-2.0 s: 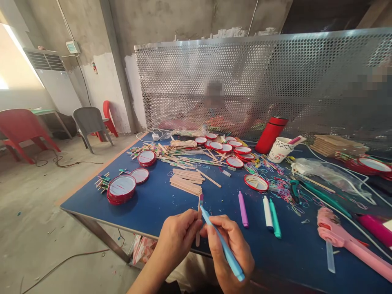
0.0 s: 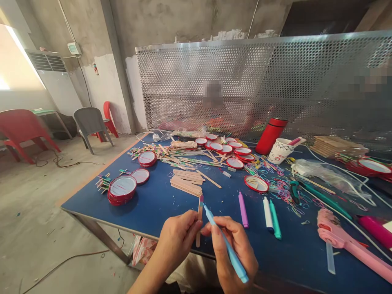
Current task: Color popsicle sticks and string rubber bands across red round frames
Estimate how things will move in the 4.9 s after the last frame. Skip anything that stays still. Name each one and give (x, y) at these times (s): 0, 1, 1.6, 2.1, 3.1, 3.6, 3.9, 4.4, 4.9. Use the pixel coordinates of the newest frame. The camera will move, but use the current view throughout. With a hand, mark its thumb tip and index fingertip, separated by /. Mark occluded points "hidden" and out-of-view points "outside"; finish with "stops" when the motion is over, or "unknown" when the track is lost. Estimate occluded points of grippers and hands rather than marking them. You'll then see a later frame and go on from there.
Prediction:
wooden popsicle stick with colored tip: (200, 220) (200, 219) (199, 220) (199, 221) (197, 210) (198, 212) (198, 212) (200, 217) (201, 218)
light blue marker: (225, 243) (222, 246) (224, 246) (227, 246) (289, 222) (290, 225) (290, 227) (292, 231) (292, 231)
white marker with dark blue end: (268, 215) (268, 215) (268, 215) (268, 215) (268, 215) (265, 206) (258, 208) (226, 231) (223, 245)
left hand: (198, 221)/(192, 233) (199, 220)/(196, 232) (198, 220)/(194, 232) (198, 220)/(195, 232) (196, 212)/(195, 227) (197, 212)/(195, 227) (196, 212)/(194, 227) (199, 220)/(197, 236) (200, 219)/(197, 235)
right hand: (214, 227)/(212, 223) (212, 228)/(209, 225) (213, 228)/(210, 225) (216, 228)/(213, 223) (307, 221)/(283, 207) (269, 207)/(268, 211) (257, 205)/(256, 206) (224, 229)/(226, 215) (219, 237)/(213, 235)

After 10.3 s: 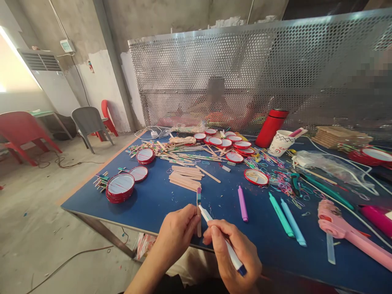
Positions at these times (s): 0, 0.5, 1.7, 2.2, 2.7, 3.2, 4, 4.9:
white marker with dark blue end: (222, 239) (225, 239) (225, 240) (223, 240) (224, 241) (222, 240) (222, 239) (232, 241)
right hand: (215, 230)/(208, 227) (220, 227)/(213, 225) (219, 229)/(213, 226) (216, 230)/(209, 227) (217, 230)/(210, 226) (216, 230)/(208, 229) (218, 229)/(210, 226) (226, 228)/(218, 223)

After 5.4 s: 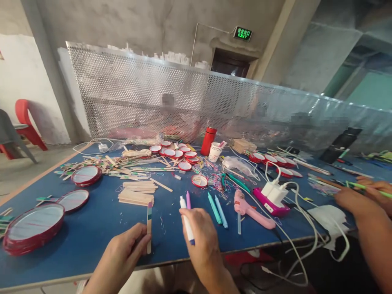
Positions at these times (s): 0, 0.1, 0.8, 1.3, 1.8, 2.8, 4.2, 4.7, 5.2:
white marker with dark blue end: (187, 220) (198, 212) (199, 211) (199, 211) (199, 211) (199, 211) (199, 211) (199, 212) (197, 218)
mint green marker: (214, 208) (214, 208) (212, 204) (200, 247) (206, 222) (206, 218) (209, 213) stops
right hand: (189, 217)/(178, 211) (203, 211)/(189, 205) (215, 203)/(210, 195) (201, 231)/(197, 224) (209, 217)/(204, 211) (214, 211)/(200, 204) (209, 214)/(197, 208) (209, 215)/(196, 212) (204, 215)/(196, 217)

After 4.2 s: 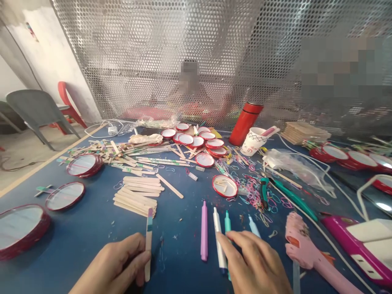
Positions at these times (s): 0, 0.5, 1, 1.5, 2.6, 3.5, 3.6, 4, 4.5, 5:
wooden popsicle stick with colored tip: hidden (146, 252) (141, 255) (143, 251) (144, 260) (143, 261) (143, 261) (143, 261) (143, 261) (145, 256)
white marker with dark blue end: (219, 239) (218, 241) (215, 270) outside outside outside outside outside outside outside
right hand: (236, 249)/(216, 234) (234, 248)/(213, 237) (229, 268)/(213, 261) (239, 284)/outside outside outside outside outside/(160, 293) outside outside

